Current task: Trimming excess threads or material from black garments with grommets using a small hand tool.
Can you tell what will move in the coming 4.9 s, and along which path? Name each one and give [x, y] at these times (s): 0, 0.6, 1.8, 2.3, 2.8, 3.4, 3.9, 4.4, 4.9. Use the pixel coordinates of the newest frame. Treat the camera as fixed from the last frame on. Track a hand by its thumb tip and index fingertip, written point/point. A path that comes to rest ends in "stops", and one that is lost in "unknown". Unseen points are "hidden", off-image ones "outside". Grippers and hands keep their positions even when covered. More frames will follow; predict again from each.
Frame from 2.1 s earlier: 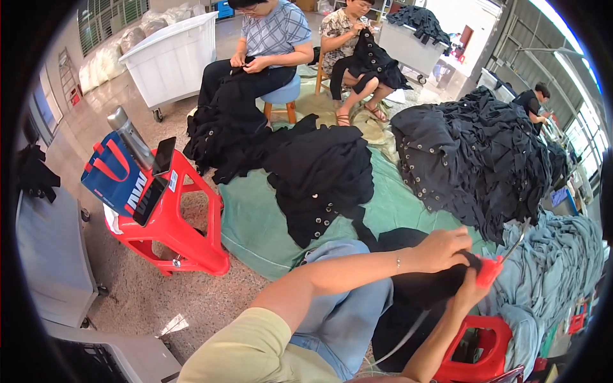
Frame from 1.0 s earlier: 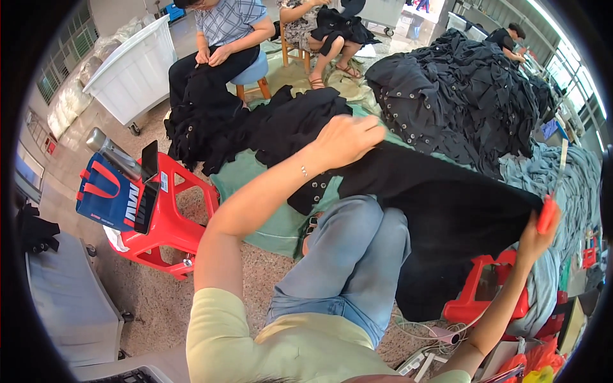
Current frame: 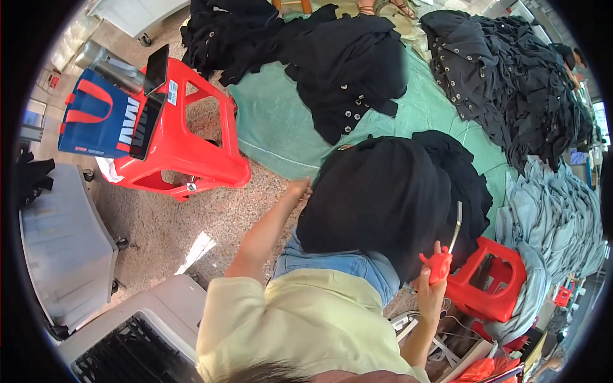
red air gun with metal nozzle: [439, 265] [414, 265] [368, 214] [355, 223] [362, 222] [355, 227] [354, 236] [379, 243] [481, 273]
black garment with metal buttons: [374, 203] [380, 205] [425, 205] [414, 201] [395, 196] [393, 196] [389, 195] [398, 199] [382, 164]
left hand: [308, 176]/[310, 187] [322, 161]/[331, 164] [320, 139]/[327, 123] [301, 122]/[310, 116] [302, 132]/[310, 136] [304, 149]/[309, 149] [292, 161]/[299, 160] [304, 173]/[310, 171] [88, 32]/[96, 20]
right hand: [425, 266]/[442, 245] [399, 269]/[411, 257] [360, 220]/[373, 221] [349, 230]/[363, 232] [354, 232]/[369, 223] [351, 233]/[366, 236] [350, 243]/[365, 246] [370, 250]/[379, 249] [475, 265]/[478, 260]

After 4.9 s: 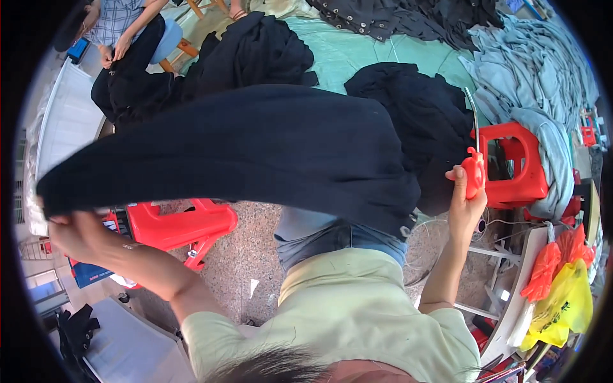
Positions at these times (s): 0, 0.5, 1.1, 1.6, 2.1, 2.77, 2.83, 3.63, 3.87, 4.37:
red air gun with metal nozzle: [473, 170] [432, 175] [424, 181] [330, 208] [319, 196] [340, 211] [338, 213] [350, 218] [358, 207] [365, 214]
black garment with metal buttons: [287, 144] [341, 152] [342, 153] [332, 152] [336, 154] [341, 156] [341, 156] [342, 155] stops
left hand: [46, 212]/[45, 204] [279, 175]/[281, 181] [281, 171]/[285, 178] [205, 160]/[222, 155] [202, 162]/[224, 151] [247, 173]/[259, 169] [245, 173]/[257, 168] [269, 179]/[278, 178] [245, 165]/[255, 162] [276, 172]/[284, 175]
right hand: [459, 167]/[462, 160] [421, 174]/[426, 178] [412, 184]/[415, 183] [324, 220]/[334, 209] [309, 210]/[323, 200] [334, 221]/[349, 214] [332, 223]/[348, 217] [347, 226]/[361, 220] [347, 217]/[360, 212] [359, 223]/[371, 217]

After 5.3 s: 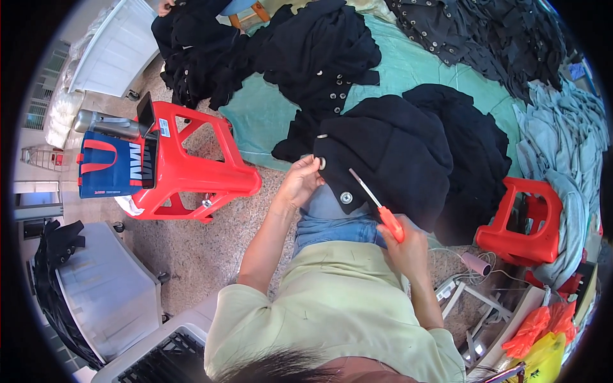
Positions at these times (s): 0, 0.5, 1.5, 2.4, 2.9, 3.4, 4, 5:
red air gun with metal nozzle: [389, 221] [398, 224] [488, 192] [484, 166] [421, 154] [422, 154] [437, 170] [458, 128]
black garment with metal buttons: [388, 155] [387, 156] [400, 173] [399, 19] [320, 56] stops
left hand: [314, 159]/[323, 158] [347, 194]/[336, 168] [330, 160]/[330, 159] unknown
right hand: [379, 227]/[391, 225] [385, 230]/[395, 224] [473, 188]/[471, 186] [469, 160]/[481, 151] [422, 153]/[430, 144] [420, 152]/[430, 143] [430, 166]/[441, 157] [453, 132]/[463, 139]

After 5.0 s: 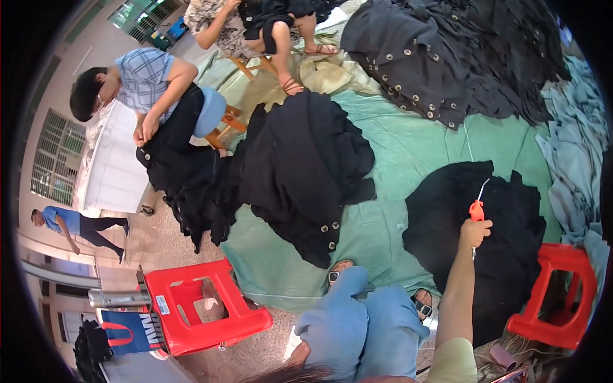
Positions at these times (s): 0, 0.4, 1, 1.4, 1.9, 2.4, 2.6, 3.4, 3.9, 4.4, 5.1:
red air gun with metal nozzle: [476, 211] [448, 219] [465, 211] [521, 279] [543, 340] [504, 276] [517, 258] [474, 370] outside [328, 374] [330, 376]
black garment with metal buttons: [474, 235] [474, 235] [474, 235] [474, 235] [483, 278] [462, 257] [446, 213] [386, 312] [384, 322] [330, 363] [335, 362]
left hand: [325, 381]/[323, 368] [330, 371]/[330, 360] [339, 375]/[341, 361] [367, 337]/[370, 321] [459, 316]/[462, 305] [466, 226]/[494, 208] [357, 284]/[434, 320] [308, 314]/[316, 321] [319, 281]/[326, 281] [281, 315]/[283, 301] [275, 309]/[272, 295]
right hand: [471, 217]/[483, 223] [462, 222]/[461, 212] [473, 227]/[475, 220] [517, 290]/[517, 278] [524, 347]/[532, 334] [476, 297]/[486, 267] [502, 276]/[517, 255] [455, 381]/[470, 364] outside outside/[341, 380] outside/[345, 382]

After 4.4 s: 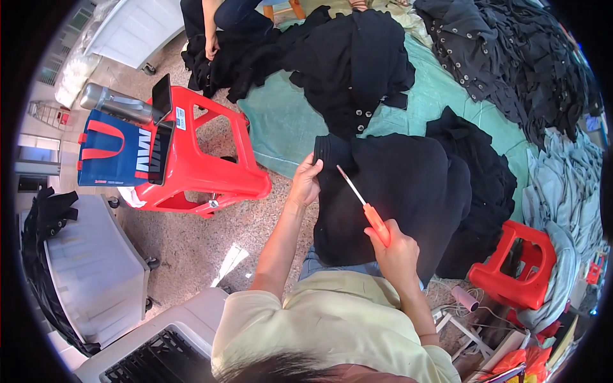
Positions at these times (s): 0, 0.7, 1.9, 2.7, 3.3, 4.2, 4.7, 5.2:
red air gun with metal nozzle: [374, 220] [370, 228] [381, 222] [375, 230] [383, 250] [391, 249] [395, 239] [493, 242]
black garment with metal buttons: [393, 196] [396, 197] [389, 194] [396, 202] [390, 206] [396, 202] [395, 198] outside
left hand: [321, 159]/[326, 147] [312, 155]/[313, 141] [304, 150]/[313, 153] [314, 179]/[320, 176] [293, 156]/[298, 157] [322, 194]/[316, 178] [314, 184]/[308, 173] [230, 113]/[198, 87]
right hand: [369, 231]/[383, 231] [366, 238]/[382, 238] [375, 234]/[388, 232] [369, 242]/[383, 240] [378, 261]/[394, 258] [385, 261]/[400, 258] [389, 251]/[402, 250] [482, 243]/[488, 233]

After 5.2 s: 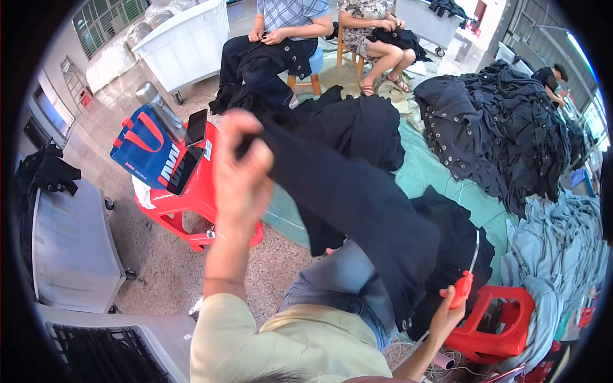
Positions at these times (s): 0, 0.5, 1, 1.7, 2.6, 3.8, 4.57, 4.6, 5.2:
red air gun with metal nozzle: [462, 287] [439, 289] [403, 296] [383, 275] [369, 277] [377, 288] [388, 283] [388, 283] [383, 295]
black garment with metal buttons: [369, 206] [382, 248] [380, 244] [383, 243] stops
left hand: [273, 144]/[258, 124] [326, 207]/[321, 212] [317, 219]/[327, 223] [325, 221]/[339, 225] [312, 199]/[323, 202] [324, 220]/[328, 232] [334, 239]/[342, 240] [339, 249]/[343, 244] [347, 255]/[343, 251]
right hand: [451, 288]/[457, 280] [430, 291]/[436, 291] [392, 301]/[402, 295] [373, 282]/[379, 279] [361, 286]/[367, 278] [368, 292]/[377, 291] [376, 287]/[383, 286] [378, 287]/[385, 285] [375, 299]/[383, 297]

